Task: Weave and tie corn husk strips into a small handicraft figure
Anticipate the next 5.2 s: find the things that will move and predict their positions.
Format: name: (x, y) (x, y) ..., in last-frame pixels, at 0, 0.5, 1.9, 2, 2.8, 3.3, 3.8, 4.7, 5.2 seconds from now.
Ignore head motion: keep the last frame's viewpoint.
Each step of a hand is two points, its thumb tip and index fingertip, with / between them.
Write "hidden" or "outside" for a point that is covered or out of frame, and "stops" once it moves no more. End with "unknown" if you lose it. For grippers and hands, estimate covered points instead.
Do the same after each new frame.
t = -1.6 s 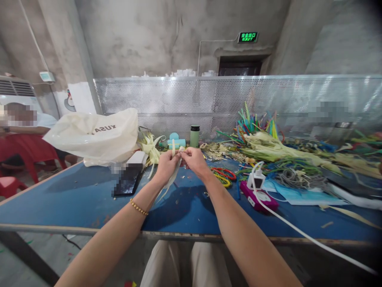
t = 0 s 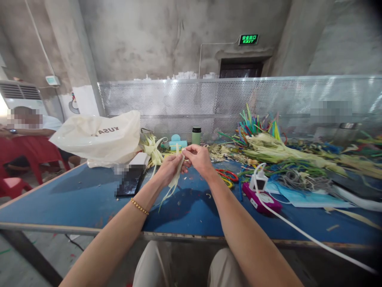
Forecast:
pale corn husk strip bundle: (179, 163) (181, 163) (179, 159) (179, 159) (176, 158) (178, 158) (178, 162) (168, 156) (162, 156)
scissors with red and yellow handles: (224, 177) (224, 177) (212, 179) (212, 178) (207, 162) (199, 169) (200, 171) (200, 165) (199, 183)
left hand: (186, 155)/(188, 162) (190, 159)/(190, 165) (183, 158)/(182, 163) (183, 157)/(182, 163) (182, 156)/(181, 161) (184, 158)/(183, 159) (184, 163)/(183, 162) (172, 148)/(174, 150) (163, 141)/(165, 142)
right hand: (182, 150)/(183, 152) (182, 150)/(184, 152) (219, 178)/(214, 175) (221, 180)/(216, 175) (208, 162)/(209, 155) (192, 170)/(195, 162) (191, 173)/(192, 166) (196, 167)/(197, 161) (200, 182)/(199, 179)

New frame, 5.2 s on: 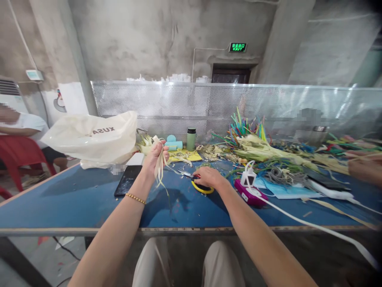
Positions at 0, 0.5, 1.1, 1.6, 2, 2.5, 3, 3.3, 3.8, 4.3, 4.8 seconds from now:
pale corn husk strip bundle: (161, 155) (163, 150) (162, 159) (166, 160) (166, 161) (167, 161) (166, 159) (165, 155) (176, 162) (178, 158) (168, 152)
scissors with red and yellow handles: (196, 180) (199, 181) (204, 181) stops
left hand: (162, 142)/(164, 143) (164, 140)/(168, 141) (156, 141)/(158, 144) (163, 142)/(165, 146) (158, 143)/(160, 144) (156, 147)/(156, 148) (155, 146)/(157, 147) (149, 145)/(149, 145) (186, 165)/(189, 164) (182, 163)/(180, 169) (173, 153)/(174, 155)

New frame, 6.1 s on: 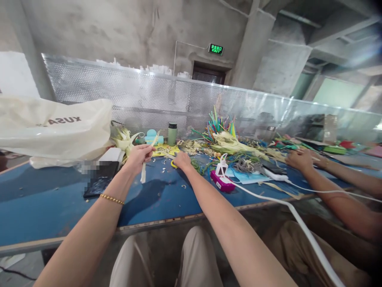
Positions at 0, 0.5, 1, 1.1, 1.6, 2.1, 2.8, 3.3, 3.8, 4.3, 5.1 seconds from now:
pale corn husk strip bundle: (149, 152) (152, 156) (152, 157) (153, 158) (154, 157) (155, 156) (157, 154) (151, 155) (150, 151) (151, 154) (159, 159)
tangle of green twine: (200, 167) (198, 170) (197, 172) (198, 169) (195, 163) (194, 166) (191, 170) (191, 172) (192, 173) (193, 176) (196, 171)
left hand: (155, 149)/(155, 151) (159, 152)/(159, 154) (160, 152)/(161, 155) (161, 152)/(161, 155) (162, 153)/(162, 156) (163, 152)/(163, 155) (163, 149)/(165, 153) (158, 148)/(157, 150) (154, 147)/(155, 148) (156, 149)/(157, 150) (166, 152)/(165, 156)
right hand: (176, 158)/(177, 157) (193, 162)/(191, 163) (190, 166)/(190, 165) (192, 163)/(192, 164) (184, 151)/(187, 154) (186, 141)/(184, 142) (188, 121)/(187, 125) (175, 150)/(175, 151) (184, 154)/(183, 156) (185, 182)/(186, 181) (189, 146)/(191, 159)

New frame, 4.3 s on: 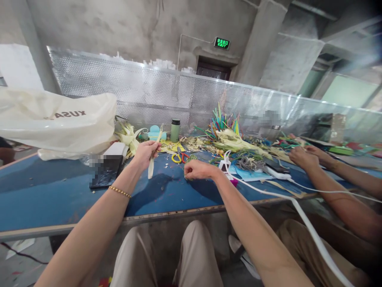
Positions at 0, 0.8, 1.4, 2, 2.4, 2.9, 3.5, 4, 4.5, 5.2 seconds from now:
pale corn husk strip bundle: (155, 150) (163, 154) (164, 153) (163, 153) (162, 153) (164, 154) (164, 154) (162, 154) (164, 155) (167, 151)
tangle of green twine: (196, 173) (199, 167) (199, 174) (200, 172) (201, 170) (202, 168) (199, 167) (198, 160) (203, 144) (181, 161)
left hand: (161, 144)/(161, 146) (170, 148)/(170, 152) (170, 149)/(170, 153) (170, 150)/(170, 154) (169, 151)/(170, 154) (169, 151)/(170, 155) (169, 151)/(170, 155) (169, 151)/(169, 155) (170, 151)/(170, 155) (173, 149)/(174, 152)
right hand: (188, 178)/(189, 177) (194, 142)/(195, 155) (191, 165)/(188, 164) (183, 162)/(185, 161) (178, 153)/(181, 156) (192, 149)/(193, 153) (194, 156)/(188, 154) (200, 128)/(196, 132) (208, 117)/(203, 121) (172, 142)/(171, 144)

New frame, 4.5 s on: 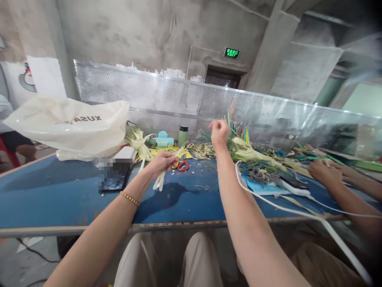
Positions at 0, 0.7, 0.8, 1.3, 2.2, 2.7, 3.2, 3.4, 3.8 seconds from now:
pale corn husk strip bundle: (171, 163) (174, 160) (172, 160) (168, 161) (162, 156) (162, 157) (167, 161) stops
tangle of green twine: (210, 154) (187, 171) (187, 171) (181, 170) (180, 170) (178, 165) stops
left hand: (176, 160)/(176, 164) (180, 158)/(180, 161) (177, 157)/(177, 160) (174, 157)/(174, 159) (166, 149)/(167, 150) (168, 151)/(169, 153) (176, 155)/(175, 157) stops
right hand: (215, 128)/(211, 131) (179, 151)/(178, 153) (182, 154)/(182, 156) (183, 168)/(181, 169) (180, 167)/(175, 167) (181, 160)/(181, 159) (179, 155)/(179, 156) (179, 155)/(178, 155) (178, 159)/(178, 158)

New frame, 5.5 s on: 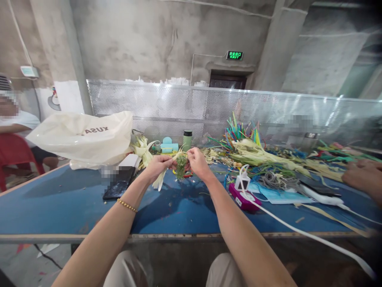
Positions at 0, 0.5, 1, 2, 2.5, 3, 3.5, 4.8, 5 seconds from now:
pale corn husk strip bundle: (168, 164) (170, 166) (169, 165) (170, 166) (167, 163) (168, 164) (167, 165) (161, 147) (160, 145)
tangle of green twine: (181, 163) (182, 171) (180, 170) (181, 172) (178, 167) (179, 169) (178, 170) (160, 158) (170, 149)
right hand: (187, 153)/(187, 154) (182, 156)/(181, 158) (182, 157)/(180, 158) (182, 163)/(182, 164) (188, 155)/(194, 159) (202, 141)/(201, 147) (191, 150)/(190, 152) (208, 144)/(206, 147) (208, 143)/(204, 144)

